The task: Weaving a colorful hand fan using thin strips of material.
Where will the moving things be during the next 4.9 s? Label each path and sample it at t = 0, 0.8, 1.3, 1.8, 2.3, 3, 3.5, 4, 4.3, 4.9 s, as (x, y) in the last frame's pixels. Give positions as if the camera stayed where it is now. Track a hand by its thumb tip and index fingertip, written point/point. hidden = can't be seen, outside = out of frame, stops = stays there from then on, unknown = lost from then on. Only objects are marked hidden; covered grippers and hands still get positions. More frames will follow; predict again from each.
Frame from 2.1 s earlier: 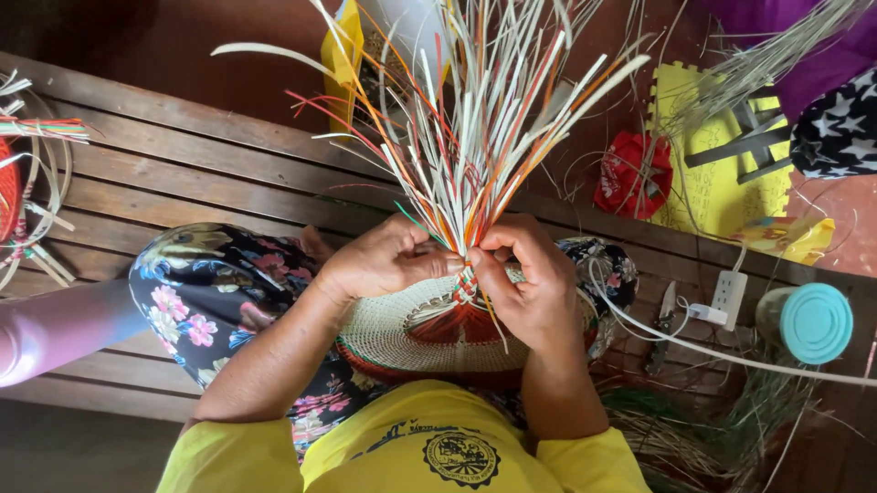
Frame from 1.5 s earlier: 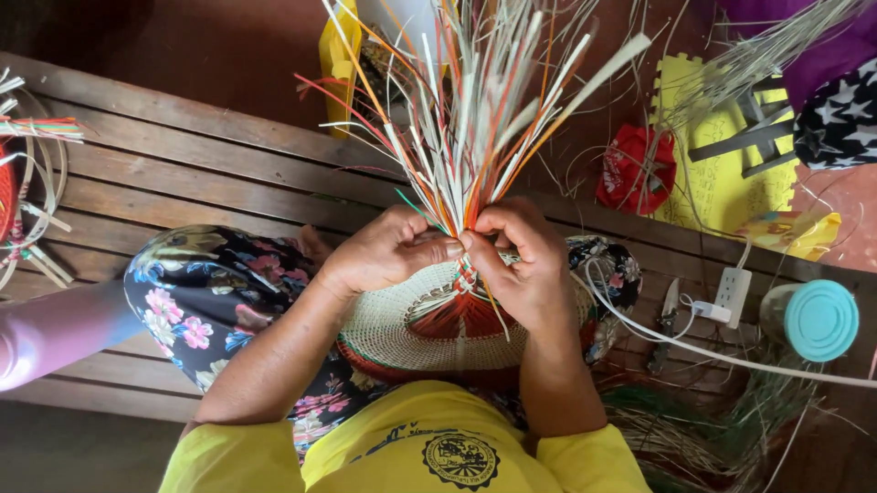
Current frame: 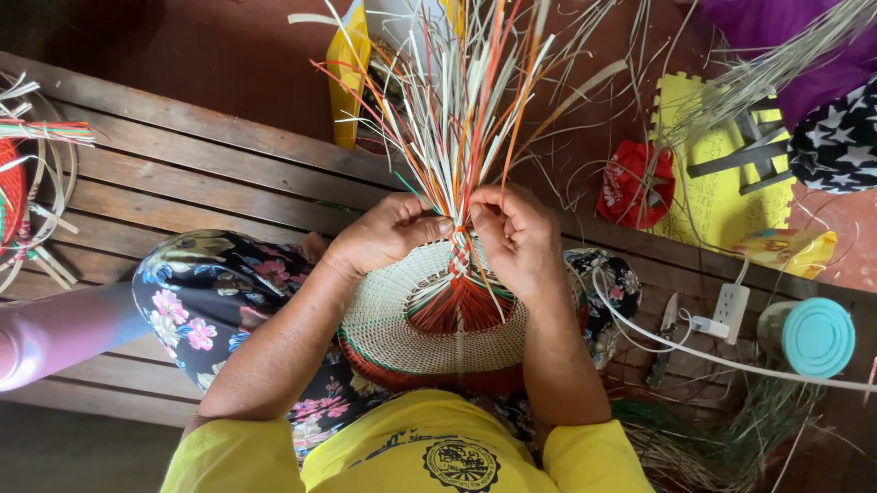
right hand: (477, 210)/(469, 202) (467, 223)/(470, 215) (462, 210)/(470, 207) (480, 215)/(483, 205) (474, 209)/(473, 201) (461, 222)/(469, 214) (466, 205)/(470, 200) (449, 245)/(452, 246) (443, 271)/(444, 265) (479, 203)/(478, 203)

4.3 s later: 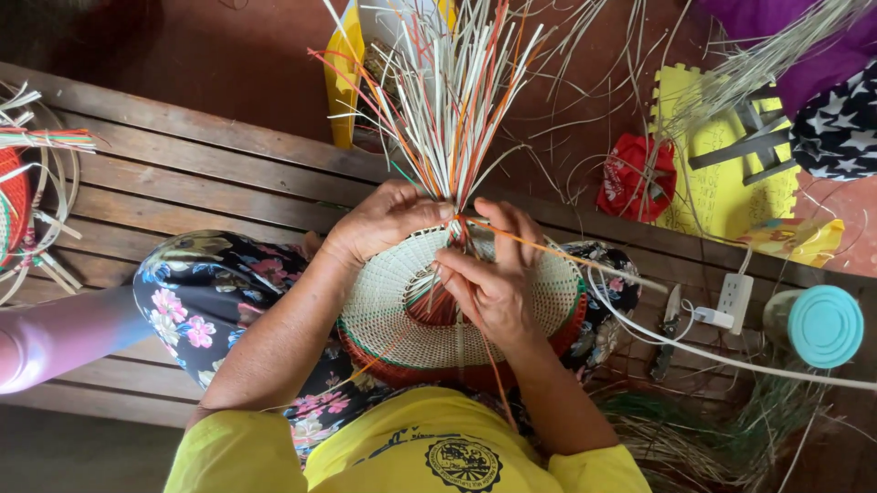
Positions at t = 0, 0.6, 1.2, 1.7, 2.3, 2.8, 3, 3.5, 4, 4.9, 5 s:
left hand: (455, 216)/(462, 204) (449, 224)/(450, 217) (452, 217)/(455, 211) (456, 215)/(463, 207) (453, 217)/(459, 206) (455, 215)/(463, 201) (454, 214)/(462, 202) (460, 212)/(457, 212) (441, 218)/(438, 215) (451, 212)/(450, 208) (453, 212)/(452, 208)
right hand: (435, 263)/(436, 258) (469, 195)/(469, 195) (463, 198)/(467, 198) (473, 189)/(469, 198) (464, 195)/(464, 191) (460, 200)/(466, 192) (463, 206)/(469, 198) (455, 246)/(460, 242) (467, 199)/(461, 193) (467, 194)/(463, 186) (462, 192)/(461, 185)

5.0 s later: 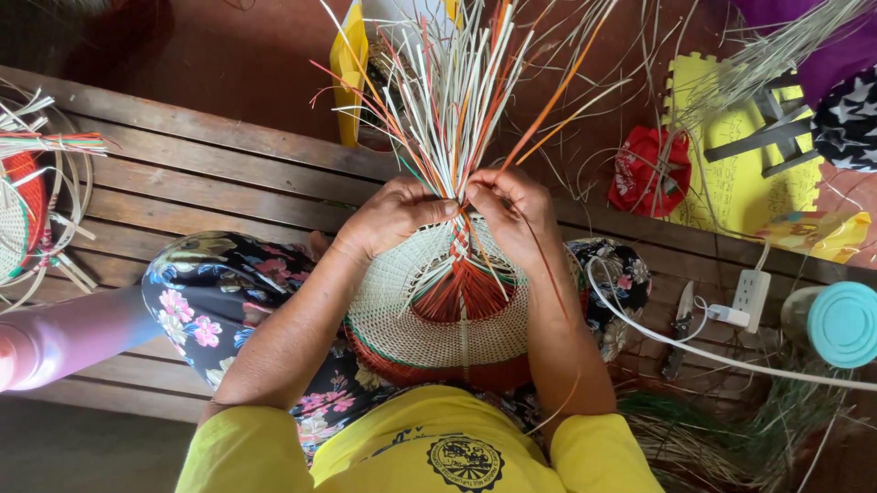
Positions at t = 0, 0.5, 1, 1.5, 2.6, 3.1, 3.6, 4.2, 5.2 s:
left hand: (458, 210)/(457, 205) (454, 209)/(450, 210) (453, 208)/(450, 208) (448, 201)/(431, 220) (464, 211)/(450, 222) (447, 205)/(439, 219) (466, 217)/(446, 228) (456, 207)/(435, 226) (455, 216)/(444, 225)
right hand: (466, 189)/(465, 182) (466, 195)/(464, 198) (468, 209)/(473, 202) (470, 212)/(473, 201) (470, 193)/(467, 190) (460, 234)/(461, 229) (477, 218)/(472, 207) (482, 212)/(488, 203) (494, 244)/(479, 236)

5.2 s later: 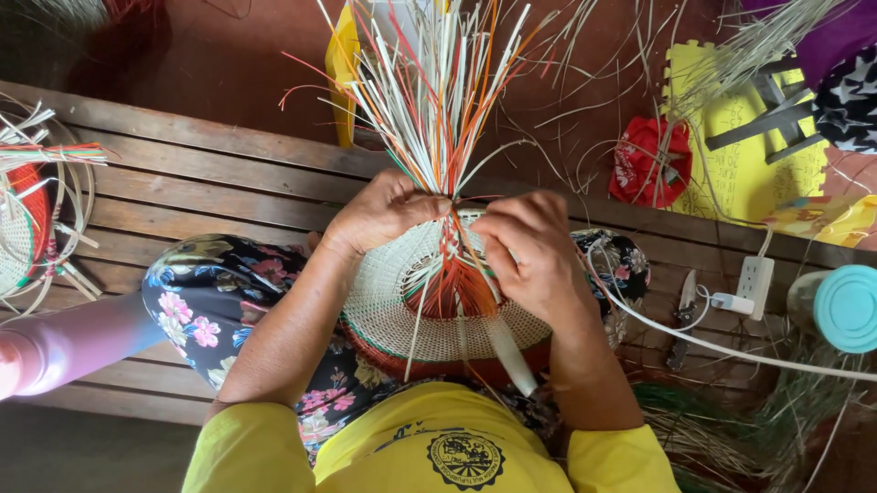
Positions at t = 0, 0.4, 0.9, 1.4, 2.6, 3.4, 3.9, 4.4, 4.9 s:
woven hand fan with loose strips: (451, 270) (451, 269) (455, 272) (453, 273) (459, 265) (467, 271) stops
left hand: (447, 211)/(437, 220) (450, 210)/(427, 227) (457, 214)/(426, 229) (444, 212)/(419, 227) (460, 170)/(467, 172) (468, 183)/(476, 161) (467, 186)/(481, 170) (466, 184)/(483, 168) (466, 178)/(482, 162)
right hand: (485, 237)/(470, 228) (461, 218)/(449, 210) (470, 199)/(467, 199) (460, 209)/(453, 209) (490, 298)/(471, 259) (468, 166)/(464, 157) (487, 153)/(489, 168) (477, 157)/(481, 155) (476, 191)/(472, 191)

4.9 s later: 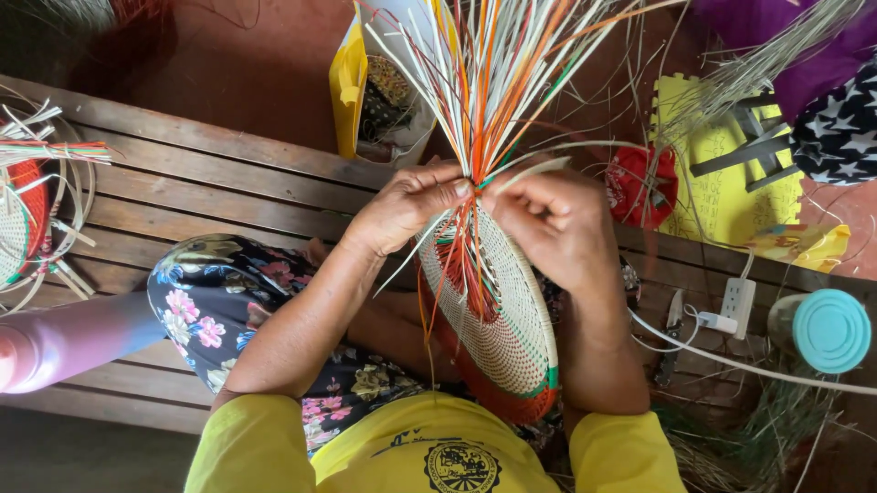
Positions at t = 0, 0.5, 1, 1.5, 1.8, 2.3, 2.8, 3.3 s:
right hand: (486, 201)/(482, 201) (498, 203)/(489, 191) (473, 189)/(483, 179) (483, 229)/(478, 222) (489, 229)/(466, 212) (484, 168)/(482, 159) (478, 160)/(485, 151) (462, 174)/(470, 170)

